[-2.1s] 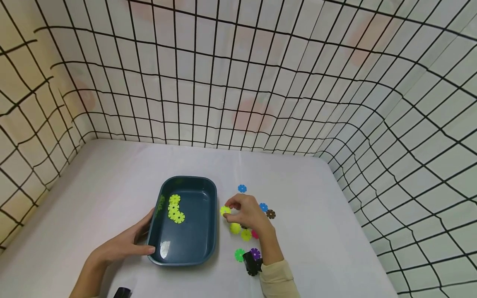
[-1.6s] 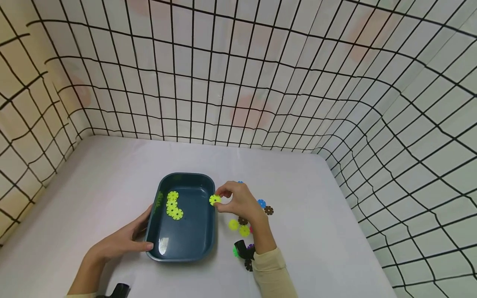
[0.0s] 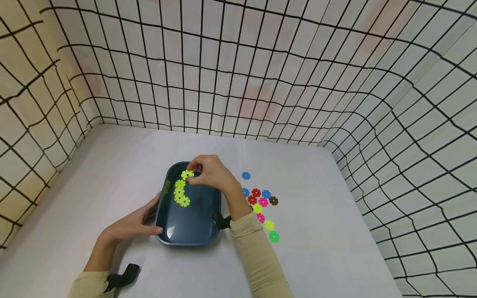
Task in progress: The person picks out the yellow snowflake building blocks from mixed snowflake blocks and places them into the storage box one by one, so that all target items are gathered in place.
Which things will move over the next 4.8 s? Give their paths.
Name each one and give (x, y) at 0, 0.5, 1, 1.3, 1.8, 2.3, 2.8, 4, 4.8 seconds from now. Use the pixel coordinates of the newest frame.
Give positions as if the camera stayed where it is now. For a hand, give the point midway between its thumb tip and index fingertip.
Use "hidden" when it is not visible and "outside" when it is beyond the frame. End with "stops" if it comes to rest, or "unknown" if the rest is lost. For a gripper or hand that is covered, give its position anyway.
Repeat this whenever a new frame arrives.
yellow snowflake block: (187, 175) (185, 175) (187, 181) (188, 182) (187, 184) (190, 191) stops
right hand: (192, 176) (188, 176) (190, 180) (191, 181) (190, 184) (190, 184) (187, 181) (218, 177) (244, 189)

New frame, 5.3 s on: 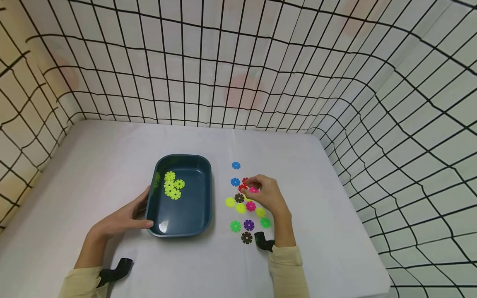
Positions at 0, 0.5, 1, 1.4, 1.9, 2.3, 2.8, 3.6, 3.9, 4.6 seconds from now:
yellow snowflake block: (261, 212) (261, 212) (261, 212) (261, 210) (262, 210) (262, 210) (262, 209) (262, 208) (263, 206) (259, 202)
right hand: (248, 188) (256, 200) (261, 205) (262, 209) (263, 210) (264, 212) (264, 210) (265, 209) (265, 207) (261, 203)

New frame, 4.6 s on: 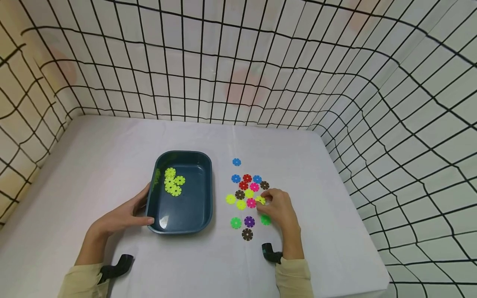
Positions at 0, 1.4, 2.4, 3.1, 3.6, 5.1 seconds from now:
yellow snowflake block: (260, 199) (212, 177) (185, 163) (180, 161) (174, 168) hidden
right hand: (262, 201) (216, 178) (188, 164) (184, 162) (176, 168) (178, 165)

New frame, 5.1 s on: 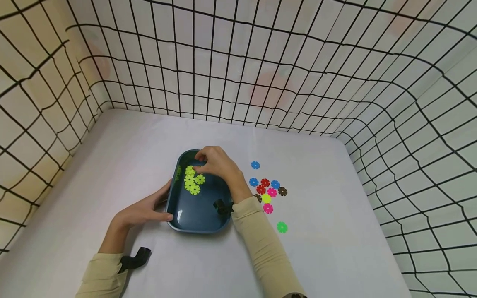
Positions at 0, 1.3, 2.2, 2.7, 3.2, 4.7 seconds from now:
right hand: (199, 164) (245, 184) (249, 201) stops

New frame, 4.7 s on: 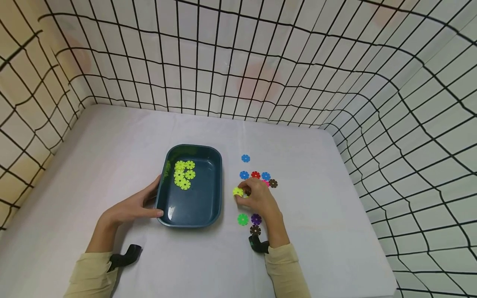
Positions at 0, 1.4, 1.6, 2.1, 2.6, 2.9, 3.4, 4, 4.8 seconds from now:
yellow snowflake block: (238, 192) (207, 160) (199, 159) (187, 156) (185, 158) (190, 163) (189, 166) (189, 167) (192, 170)
right hand: (241, 193) (210, 162) (202, 160) (190, 157) (188, 160) (191, 164) stops

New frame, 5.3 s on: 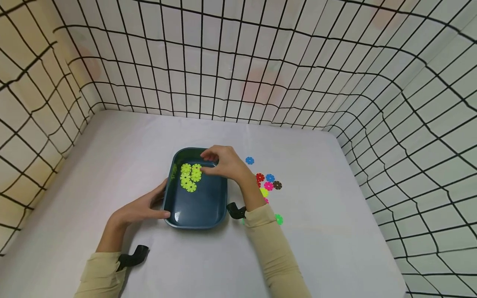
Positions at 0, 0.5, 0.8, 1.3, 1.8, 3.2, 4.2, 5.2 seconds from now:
yellow snowflake block: (253, 202) (253, 202) (253, 202) (253, 202) (255, 202) (253, 203) (247, 192) (212, 166)
right hand: (205, 165) (225, 169) (242, 176) (261, 189) (258, 201) (256, 204) (250, 194) (216, 168)

